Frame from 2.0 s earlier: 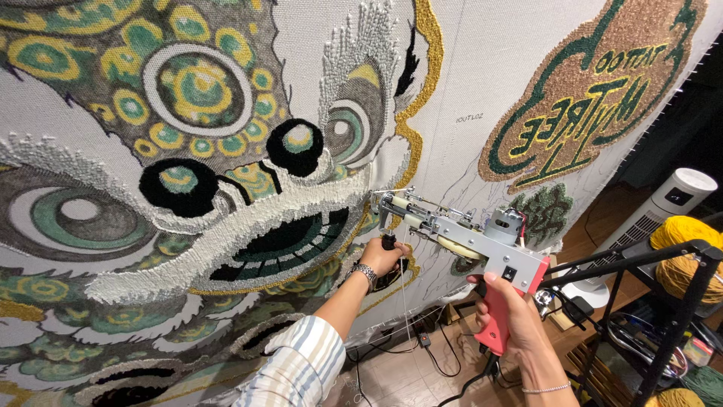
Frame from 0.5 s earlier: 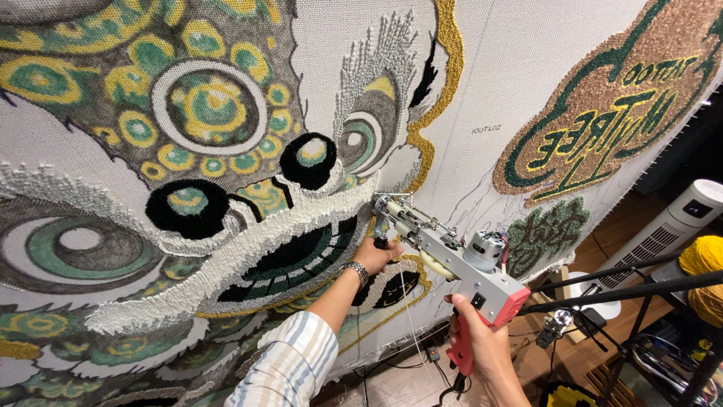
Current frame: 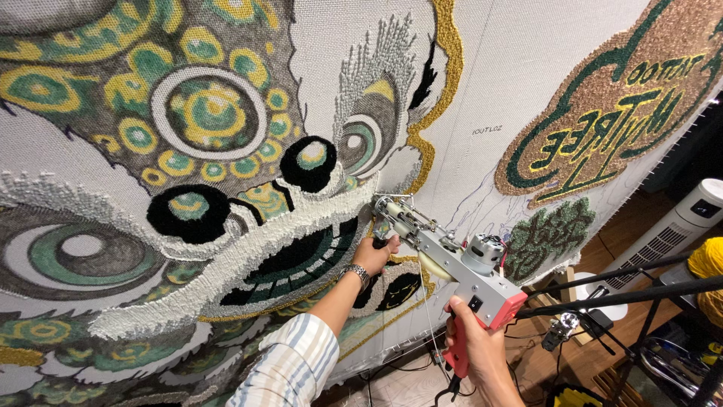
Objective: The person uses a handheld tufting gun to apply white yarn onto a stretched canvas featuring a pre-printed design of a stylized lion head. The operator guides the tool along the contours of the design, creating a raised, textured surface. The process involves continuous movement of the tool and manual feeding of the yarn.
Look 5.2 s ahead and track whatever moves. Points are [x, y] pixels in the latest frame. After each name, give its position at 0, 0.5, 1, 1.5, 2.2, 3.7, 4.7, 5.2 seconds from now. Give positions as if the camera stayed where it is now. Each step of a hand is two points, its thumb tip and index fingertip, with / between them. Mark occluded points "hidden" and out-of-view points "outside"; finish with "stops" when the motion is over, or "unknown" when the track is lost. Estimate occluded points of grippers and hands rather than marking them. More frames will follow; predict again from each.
tufting gun with pink handle: [461, 272] [464, 268] [463, 264] [468, 258] [471, 250] [545, 277] [502, 279] [481, 271]
white yarn strand: [426, 303] [430, 302] [433, 299] [406, 294] [428, 288] [436, 320] [414, 323] [407, 313]
left hand: [398, 238]/[394, 249] [398, 234]/[401, 240] [398, 230]/[401, 236] [400, 222]/[400, 235] [401, 216]/[405, 220] [454, 253]/[452, 247] [424, 280]/[422, 283] [416, 258]/[412, 262]
right hand: [455, 300]/[453, 307] [457, 296]/[456, 304] [456, 293]/[453, 303] [461, 288]/[457, 295] [465, 281]/[462, 290] [569, 335]/[537, 322] [517, 321]/[492, 322] [489, 307]/[481, 311]

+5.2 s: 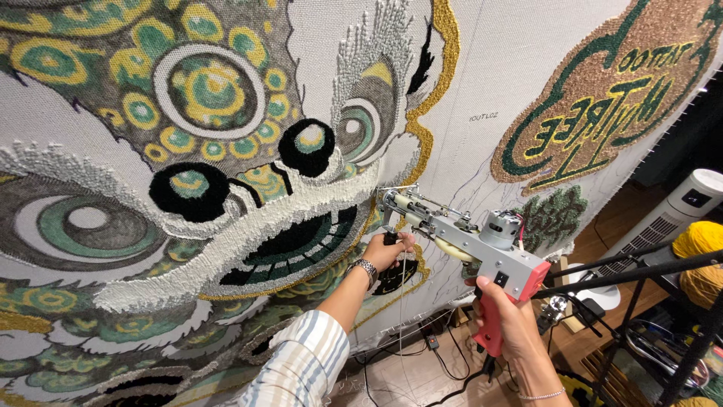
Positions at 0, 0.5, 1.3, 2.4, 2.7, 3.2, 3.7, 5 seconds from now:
tufting gun with pink handle: [476, 249] [497, 252] [505, 259] [455, 256] [454, 253] [458, 247] [461, 238] [474, 229]
white yarn strand: [403, 292] [408, 297] [408, 307] [401, 286] [403, 286] [423, 285] [421, 279] [443, 267]
left hand: [412, 238]/[408, 243] [421, 249]/[423, 250] [421, 255]/[423, 257] [392, 224]/[386, 239] [391, 221]/[387, 234] [395, 216]/[388, 228] [395, 207]/[385, 223] [406, 200]/[389, 210]
right hand: [482, 281]/[475, 285] [514, 287]/[491, 292] [523, 292]/[497, 297] [448, 282]/[450, 289] [446, 276]/[446, 284] [451, 272]/[449, 283] [455, 264]/[450, 272] [470, 264]/[463, 265]

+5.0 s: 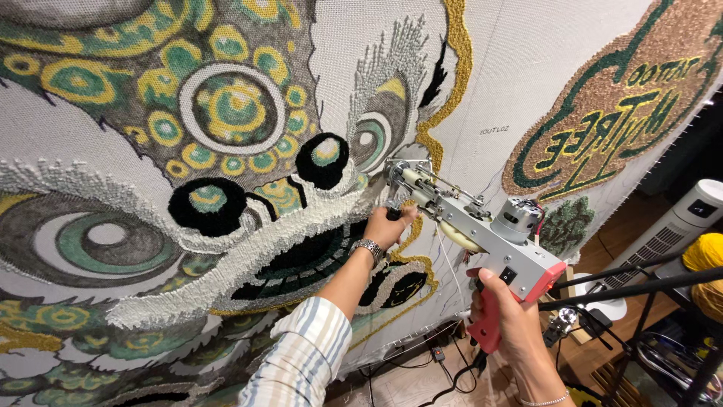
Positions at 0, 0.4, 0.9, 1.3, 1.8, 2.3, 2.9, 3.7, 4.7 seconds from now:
tufting gun with pink handle: [486, 240] [527, 248] [549, 274] [522, 284] [512, 280] [505, 276] [510, 277] [468, 269] [464, 266]
white yarn strand: [454, 277] [452, 296] [450, 317] [426, 324] [419, 322] [419, 320] [419, 322] [406, 305] [437, 297]
left hand: [418, 210]/[400, 219] [445, 229]/[444, 235] [459, 247]/[458, 244] [442, 268]/[440, 275] [434, 272]/[431, 277] [431, 264]/[430, 267] [430, 268]/[431, 272] [410, 248]/[404, 252] [405, 229]/[396, 238]
right hand: [484, 273]/[476, 275] [545, 299]/[524, 293] [571, 327]/[549, 323] [542, 326]/[515, 326] [527, 316]/[500, 319] [518, 311]/[492, 314] [524, 314]/[499, 317] [465, 299]/[467, 309] [458, 290]/[459, 297]

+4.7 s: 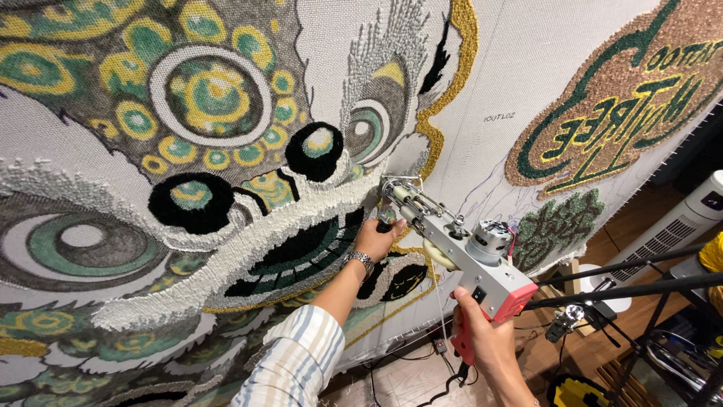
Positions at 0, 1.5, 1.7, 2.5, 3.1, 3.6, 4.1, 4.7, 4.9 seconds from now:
tufting gun with pink handle: [467, 263] [479, 244] [481, 239] [535, 251] [574, 278] [528, 283] [520, 273] [530, 284] [539, 306]
white yarn strand: [437, 294] [431, 280] [434, 273] [457, 294] [455, 321] [426, 325] [425, 319] [426, 325] [433, 329]
left hand: [405, 223]/[396, 232] [411, 204]/[403, 221] [412, 199]/[405, 216] [451, 234]/[441, 222] [471, 244]/[468, 246] [435, 270]/[438, 272] [431, 271]/[430, 274] [433, 268]/[437, 272] [442, 271]/[445, 277]
right hand: [459, 291]/[460, 297] [475, 277]/[472, 283] [479, 273]/[473, 282] [556, 306]/[535, 298] [603, 345]/[569, 333] [547, 334]/[518, 334] [536, 319]/[514, 320] [546, 328]/[515, 326] [551, 352]/[530, 344]

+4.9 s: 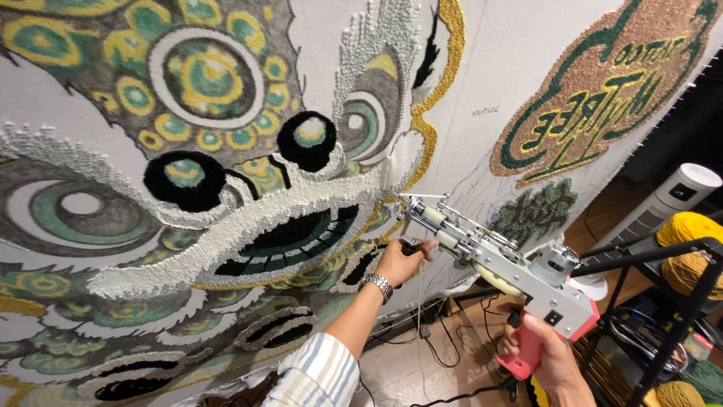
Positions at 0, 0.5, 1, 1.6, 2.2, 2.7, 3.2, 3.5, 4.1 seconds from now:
tufting gun with pink handle: [519, 278] [507, 266] [502, 258] [499, 252] [457, 240] [454, 240] [454, 234] [456, 232] [460, 224]
white yarn strand: [421, 303] [411, 303] [407, 295] [406, 292] [411, 279] [423, 284] [426, 277] [426, 272] [430, 254]
left hand: [431, 248]/[433, 254] [420, 251]/[424, 254] [414, 248]/[415, 255] [412, 246]/[415, 251] [392, 223]/[377, 228] [379, 208]/[370, 219] [379, 201]/[372, 216] [381, 196]/[373, 211] [382, 190]/[374, 204]
right hand: [528, 318]/[510, 314] [518, 302]/[496, 303] [511, 293]/[487, 295] [504, 284]/[482, 289] [452, 265]/[453, 268] [444, 265]/[445, 274] [445, 260]/[450, 266] [448, 257]/[452, 264] [453, 251]/[456, 259]

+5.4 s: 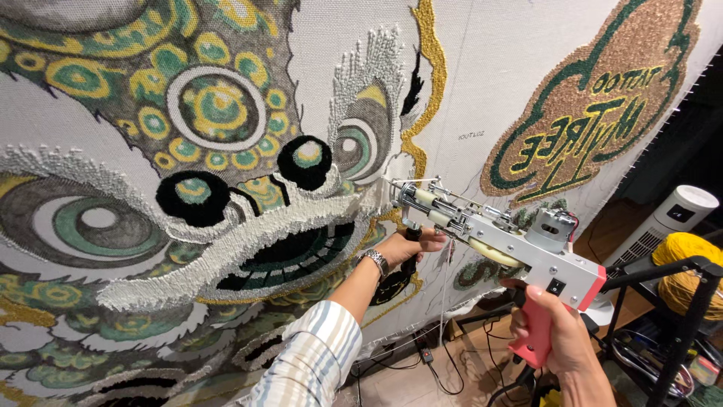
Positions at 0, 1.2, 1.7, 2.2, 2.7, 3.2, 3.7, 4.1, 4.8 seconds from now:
tufting gun with pink handle: [516, 249] [515, 273] [514, 271] [507, 267] [507, 274] [517, 289] [447, 342] [374, 351] [321, 312]
white yarn strand: [442, 294] [433, 314] [438, 318] [423, 339] [434, 350] [432, 344] [418, 265] [461, 333] [458, 319]
left hand: [438, 246]/[443, 238] [373, 217]/[386, 222] [410, 269]/[408, 243] [422, 274]/[429, 259] [432, 292]/[432, 286] [437, 286]/[425, 287] [425, 277]/[437, 272] [468, 294]/[478, 285] [401, 246]/[388, 269]
right hand: [534, 290]/[508, 285] [535, 314]/[507, 310] [532, 308]/[501, 306] [536, 306]/[524, 308] [545, 309]/[510, 317] [543, 349]/[512, 334] outside/[470, 368] [476, 365]/[473, 335] outside

